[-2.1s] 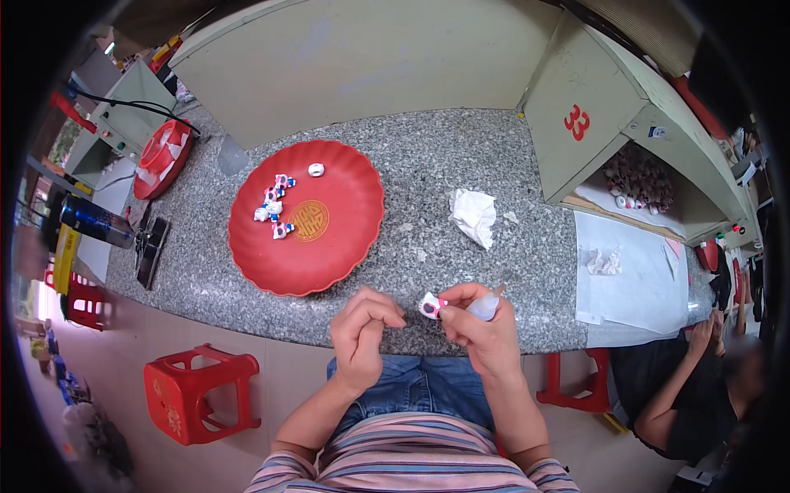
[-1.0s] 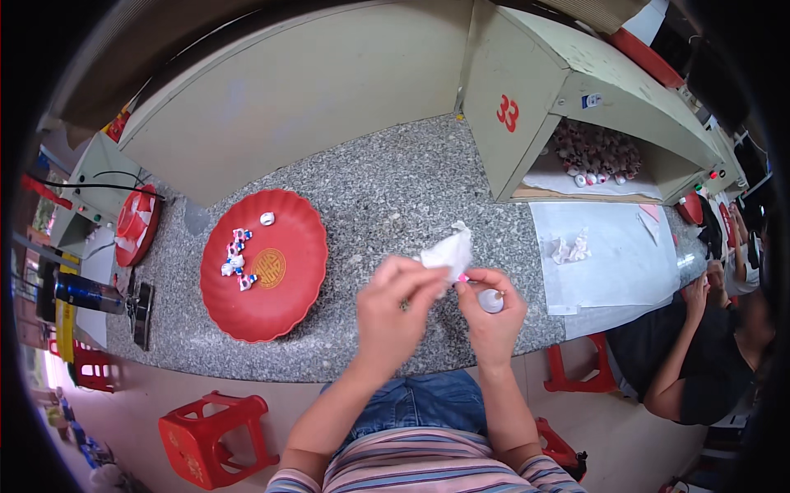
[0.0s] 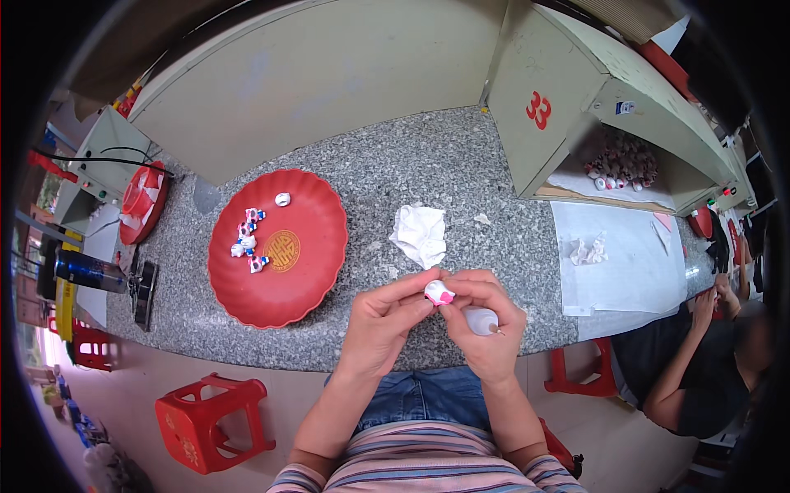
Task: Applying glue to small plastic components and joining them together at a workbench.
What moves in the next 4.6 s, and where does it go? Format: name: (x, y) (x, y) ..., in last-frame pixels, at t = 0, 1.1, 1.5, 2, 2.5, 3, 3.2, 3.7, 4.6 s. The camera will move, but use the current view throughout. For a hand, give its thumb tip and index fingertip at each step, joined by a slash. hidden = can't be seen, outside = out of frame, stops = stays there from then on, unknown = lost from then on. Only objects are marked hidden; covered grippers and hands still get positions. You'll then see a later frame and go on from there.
small white and pink toy head with sunglasses: (438, 292) (412, 212) (417, 216) (413, 220) (413, 219) (405, 210) (386, 210) (349, 203) (340, 210)
small translucent glue bottle: (481, 320) (451, 218) (453, 223) (452, 226) (452, 228) (455, 222) (467, 201) (397, 176) (396, 173)
left hand: (429, 304)/(433, 270) (404, 216)/(408, 199) (412, 223)/(412, 201) (408, 225)/(414, 206) (406, 226)/(412, 204) (394, 217)/(402, 197) (377, 217)/(386, 195) (337, 214)/(348, 190) (330, 218)/(342, 191)
right hand: (443, 307)/(448, 285) (420, 222)/(420, 207) (422, 228)/(423, 211) (418, 232)/(421, 213) (418, 231)/(421, 214) (424, 215)/(431, 190) (437, 192)/(446, 177) (388, 195)/(415, 167) outside

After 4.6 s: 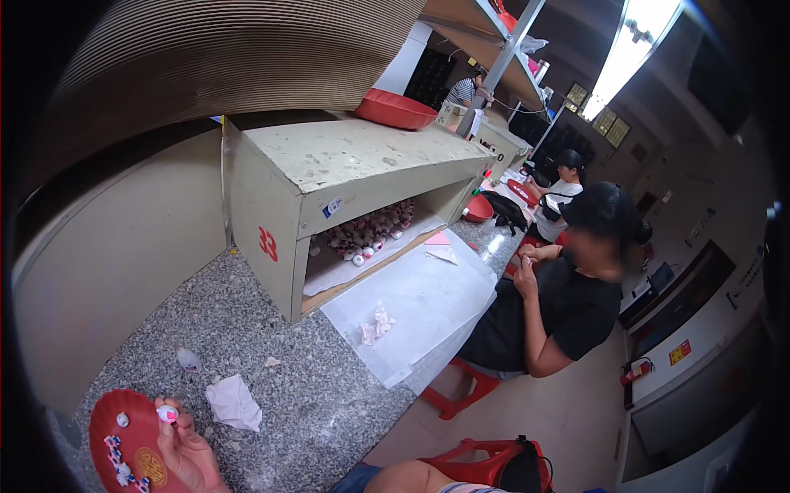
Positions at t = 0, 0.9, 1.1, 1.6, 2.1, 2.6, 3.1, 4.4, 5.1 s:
small white and pink toy head with sunglasses: (167, 414) (174, 415) (173, 415) (180, 409) (186, 406) (198, 404) (200, 406) (204, 404) (204, 399)
left hand: (164, 426)/(158, 395) (170, 426)/(166, 396) (169, 428)/(165, 399) (176, 418)/(173, 394) (181, 417)/(179, 391) (194, 415)/(191, 388) (195, 416)/(194, 389) (207, 414)/(194, 391) (200, 413)/(191, 388)
right hand: outside outside outside outside (204, 420)/(178, 384) (209, 413)/(192, 393) (210, 414)/(198, 399) (212, 411)/(199, 395) (211, 408)/(196, 390)

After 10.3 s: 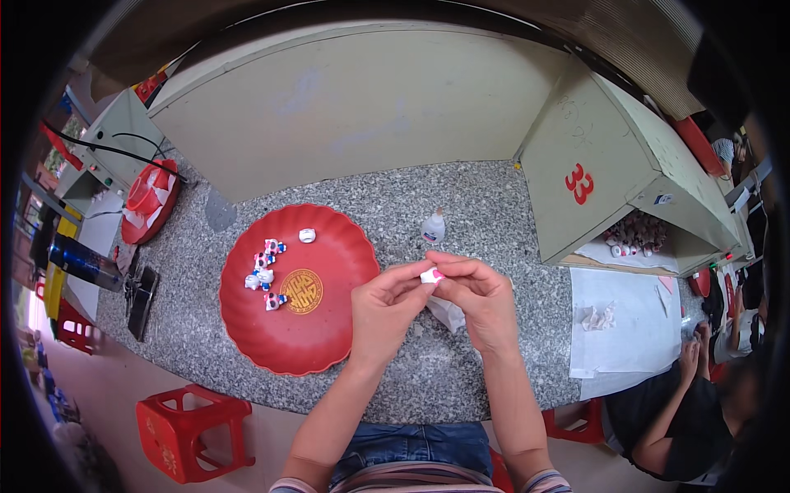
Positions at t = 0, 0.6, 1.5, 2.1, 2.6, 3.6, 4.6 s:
small white and pink toy head with sunglasses: (431, 275) (428, 276) (436, 277) (431, 284) (433, 289) (438, 293) (439, 297)
left hand: (427, 286)/(427, 260) (427, 285)/(426, 261) (428, 283)/(432, 266) (409, 277)/(422, 267) (413, 284)/(423, 271) (422, 285)/(432, 273) (428, 288)/(443, 279)
right hand: (442, 283)/(439, 265) (439, 282)/(434, 268) (453, 270)/(445, 263) (426, 302)/(431, 264) (432, 302)/(427, 270) (438, 304)/(429, 274) (434, 312)/(433, 281)

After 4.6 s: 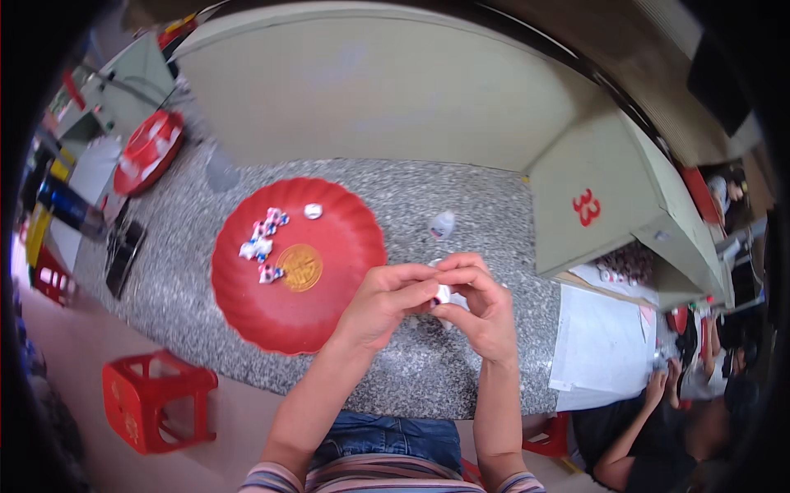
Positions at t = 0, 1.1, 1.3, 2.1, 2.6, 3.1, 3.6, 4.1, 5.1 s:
small white and pink toy head with sunglasses: (441, 295) (460, 370) (454, 381) (435, 391) (432, 391) (435, 396) (433, 387) (388, 360) (397, 365)
small translucent glue bottle: (442, 224) (442, 224) (442, 224) (442, 224) (442, 224) (442, 224) (442, 224) (437, 221) (458, 441)
left hand: (431, 285)/(445, 278) (456, 380)/(462, 350) (450, 393)/(457, 361) (428, 401)/(440, 368) (426, 400)/(436, 369) (428, 403)/(441, 376) (428, 397)/(437, 372) (390, 373)/(381, 338) (400, 378)/(398, 344)
right hand: (433, 309)/(437, 279) (474, 381)/(481, 363) (467, 385)/(468, 371) (438, 401)/(443, 367) (445, 394)/(432, 374) (448, 394)/(441, 388) (448, 387)/(443, 378) (425, 235)/(456, 208) (440, 437)/(454, 409)

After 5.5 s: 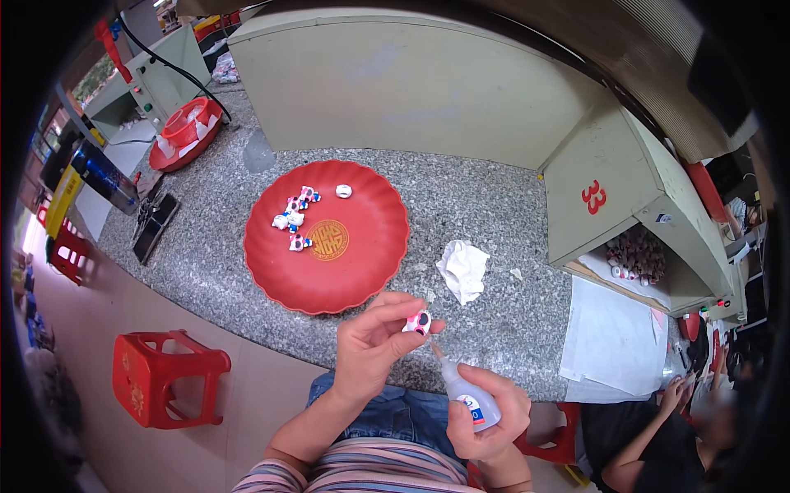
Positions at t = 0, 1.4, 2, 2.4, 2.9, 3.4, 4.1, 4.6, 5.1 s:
small white and pink toy head with sunglasses: (417, 323) (414, 321) (416, 310) (434, 325) (434, 331) (433, 333) (418, 316) hidden hidden
small translucent glue bottle: (470, 398) (472, 390) (486, 367) (482, 334) (475, 337) (468, 336) (483, 286) (475, 323) (470, 334)
crumpled white tissue: (463, 270) (463, 270) (463, 270) (463, 270) (463, 270) (463, 270) (462, 261) (422, 313) (424, 328)
left hand: (420, 338)/(420, 305) (417, 337)/(418, 305) (403, 315)/(410, 288) (425, 339)/(427, 299) (424, 344)/(434, 310) (428, 345)/(436, 310) (419, 331)/(420, 297) (417, 327)/(418, 301) (420, 342)/(421, 320)
right hand: (452, 397)/(469, 365) (451, 394)/(464, 361) (467, 381)/(480, 345) (452, 338)/(456, 317) (440, 338)/(442, 324) (438, 338)/(440, 326) (454, 284)/(460, 278) (437, 317)/(443, 305) (433, 333)/(432, 325)

